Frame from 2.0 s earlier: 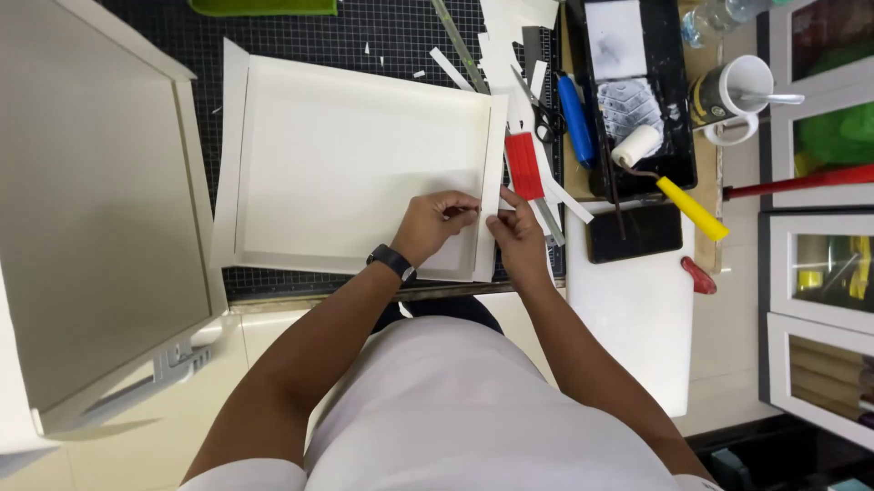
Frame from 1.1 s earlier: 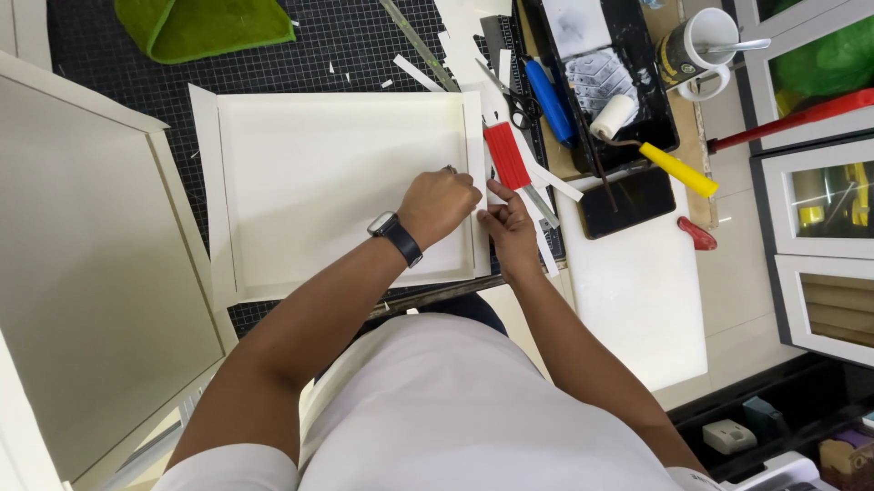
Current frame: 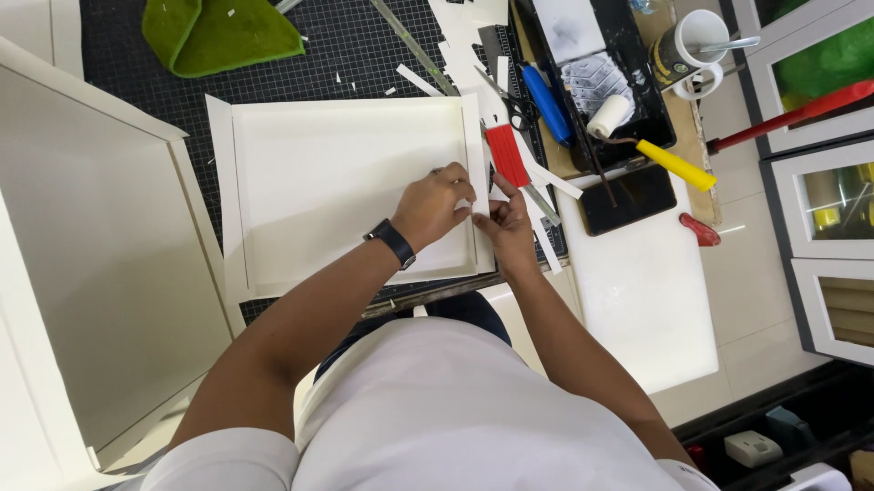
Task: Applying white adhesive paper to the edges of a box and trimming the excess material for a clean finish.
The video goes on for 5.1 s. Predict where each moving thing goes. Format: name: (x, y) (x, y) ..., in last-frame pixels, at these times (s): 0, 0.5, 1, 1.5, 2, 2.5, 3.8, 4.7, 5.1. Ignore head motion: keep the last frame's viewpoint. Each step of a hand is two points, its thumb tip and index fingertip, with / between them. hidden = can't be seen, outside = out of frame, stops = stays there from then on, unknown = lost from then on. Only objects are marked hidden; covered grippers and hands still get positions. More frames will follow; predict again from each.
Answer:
left hand: (465, 210)/(468, 202) (466, 202)/(468, 202) (470, 196)/(471, 200) (469, 197)/(472, 198) (471, 199)/(469, 200) (470, 201)/(470, 200) (480, 188)/(462, 179) (459, 185)/(458, 183) (455, 198)/(468, 184)
right hand: (477, 218)/(497, 179) (475, 218)/(496, 177) (473, 218)/(495, 176) (477, 216)/(499, 176) (477, 218)/(501, 177) (477, 218)/(498, 177) (478, 229)/(488, 197) (456, 237)/(473, 216) (483, 216)/(488, 199)

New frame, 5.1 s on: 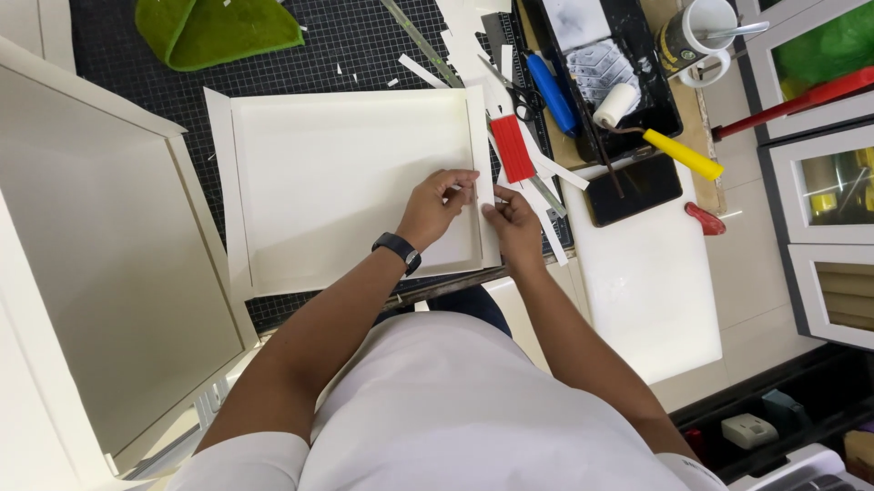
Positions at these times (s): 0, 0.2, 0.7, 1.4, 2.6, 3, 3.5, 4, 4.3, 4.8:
left hand: (462, 191)/(475, 175) (468, 196)/(475, 186) (473, 199)/(472, 201) (479, 205)/(475, 186) (477, 206)/(477, 187) (474, 177)/(477, 171) (476, 190)/(478, 181) (476, 196)/(479, 180) (469, 189)/(473, 181) (478, 183)/(466, 173)
right hand: (491, 208)/(494, 191) (485, 204)/(491, 182) (484, 205)/(498, 177) (483, 209)/(500, 176) (478, 217)/(502, 172) (479, 218)/(500, 173) (478, 219)/(501, 173) (478, 218)/(499, 173) (483, 211)/(504, 176) (465, 243)/(464, 224)

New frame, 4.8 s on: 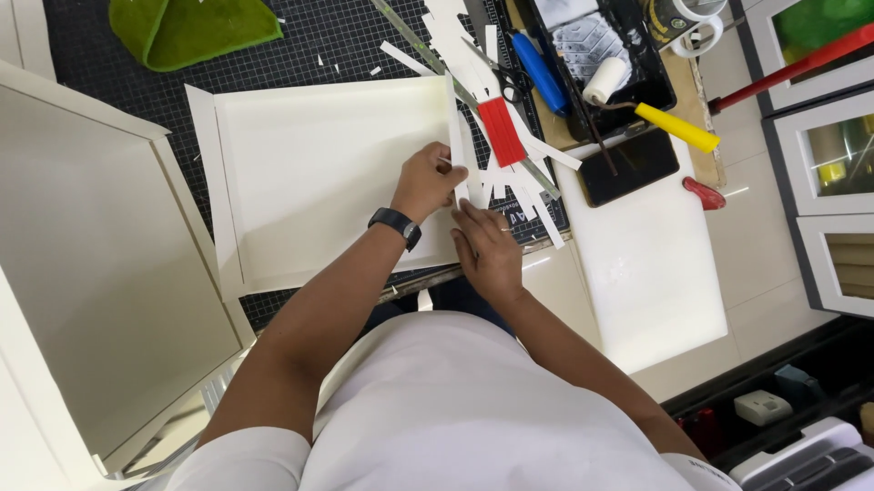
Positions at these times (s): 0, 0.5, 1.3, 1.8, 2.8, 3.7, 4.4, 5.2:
shallow white box tray: (339, 183) (340, 183) (339, 184) (337, 183) (342, 184) (358, 185) (359, 176) (359, 176)
left hand: (465, 169)/(453, 160) (454, 162)/(455, 165) (466, 188)/(462, 178) (456, 176)/(459, 176) (474, 174)/(461, 172) (476, 148)/(462, 154) (360, 65)/(370, 80) (287, 8)/(305, 5)
right hand: (454, 231)/(452, 212) (456, 224)/(466, 202) (476, 204)/(492, 167) (472, 204)/(490, 166) (472, 187)/(485, 157) (538, 199)/(547, 165) (553, 201)/(564, 173) (537, 213)/(544, 185)

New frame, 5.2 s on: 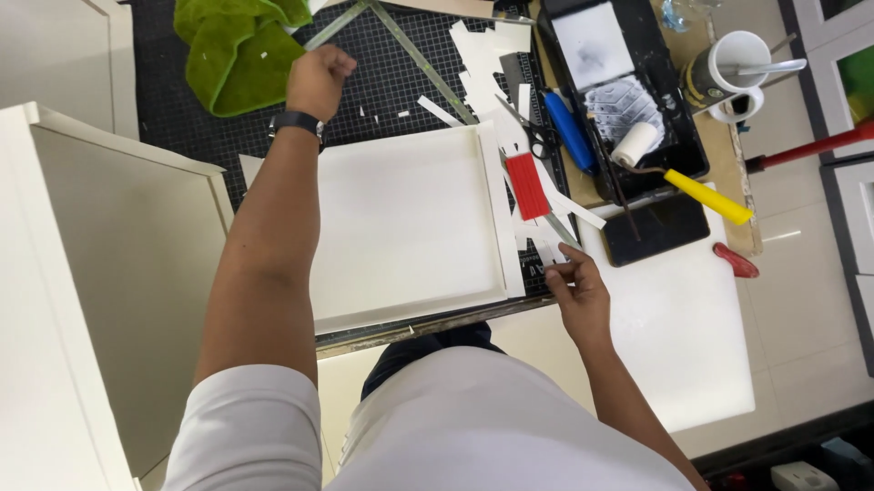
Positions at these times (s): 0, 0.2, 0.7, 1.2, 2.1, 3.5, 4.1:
left hand: (334, 68)/(351, 66) (305, 72)/(324, 61) (377, 63)/(389, 56) (518, 89)/(525, 80) (523, 89)/(523, 85) (329, 82)/(334, 66) (394, 106)/(406, 94)
right hand: (551, 275)/(560, 248) (542, 273)/(551, 247) (531, 273)/(537, 248) (532, 277)/(537, 254) (550, 286)/(555, 267) (540, 284)/(541, 268) (550, 253)/(552, 236)

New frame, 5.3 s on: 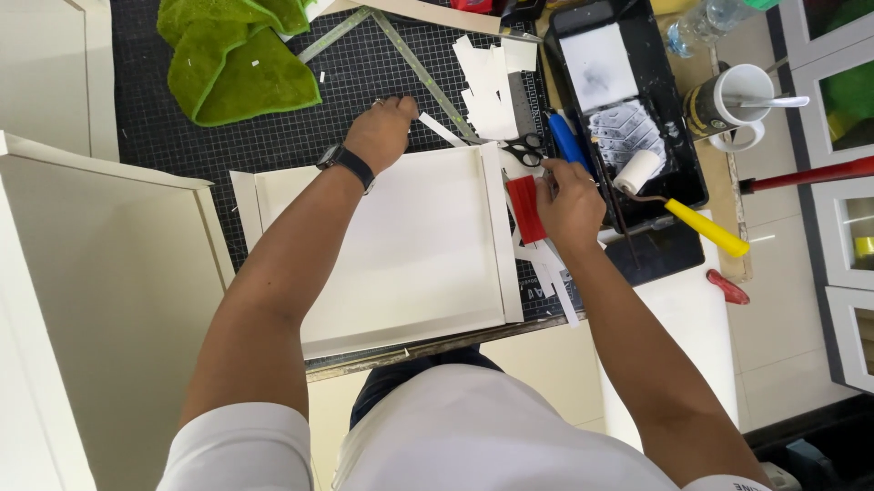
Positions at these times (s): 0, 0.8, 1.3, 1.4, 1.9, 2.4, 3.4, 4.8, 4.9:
thin dark glue brush: (615, 207) (615, 207) (615, 207) (623, 209) (658, 177) (669, 135) (674, 354) (694, 379) (692, 379)
tiny white paper piece: hidden hidden hidden hidden hidden (490, 284) (517, 333) (516, 365) (515, 365)
left hand: (399, 128)/(405, 117) (418, 126)/(430, 127) (475, 246)/(476, 241) (472, 252)/(474, 246) (495, 264)/(495, 255) (486, 283)/(489, 279) (516, 333)/(514, 329) (521, 365)/(521, 337) (519, 365)/(519, 338)
right hand: (542, 182)/(542, 167) (559, 230)/(561, 213) (649, 209)/(660, 207) (623, 233)/(646, 228) (657, 174)/(662, 170) (648, 125)/(642, 128) (710, 357)/(655, 349) (715, 398)/(658, 386) (709, 397)/(653, 386)

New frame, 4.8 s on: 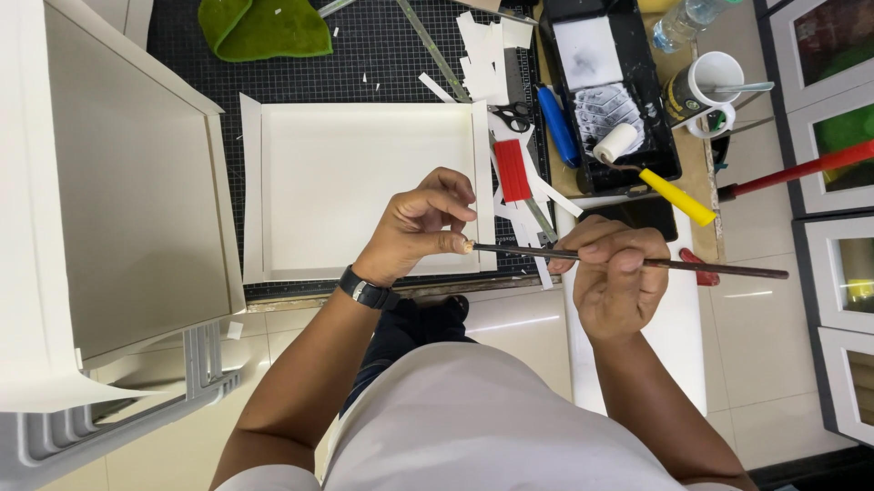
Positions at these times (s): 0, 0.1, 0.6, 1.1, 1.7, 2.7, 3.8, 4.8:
shallow white box tray: (369, 190) (369, 190) (369, 190) (369, 190) (369, 190) (369, 190) (374, 173) (327, 172)
thin dark glue brush: (628, 259) (626, 262) (622, 241) (611, 243) (561, 272) (593, 171) (593, 171) hidden
tiny white paper piece: (468, 245) (468, 246) (473, 246) (471, 224) (466, 215) (408, 239) (351, 231) (304, 201)
left hand: (474, 248)/(475, 217) (472, 248)/(474, 218) (477, 248)/(469, 211) (468, 237)/(464, 223) (460, 222)/(461, 212) (406, 243)/(405, 242) (347, 239)/(345, 235) (302, 212)/(304, 205)
right hand: (638, 256)/(592, 257) (633, 257)/(588, 258) (620, 235)/(584, 242) (602, 231)/(574, 236) (532, 250)/(526, 251) (619, 170)/(604, 150) (499, 147)/(503, 141) (309, 37)/(294, 32)

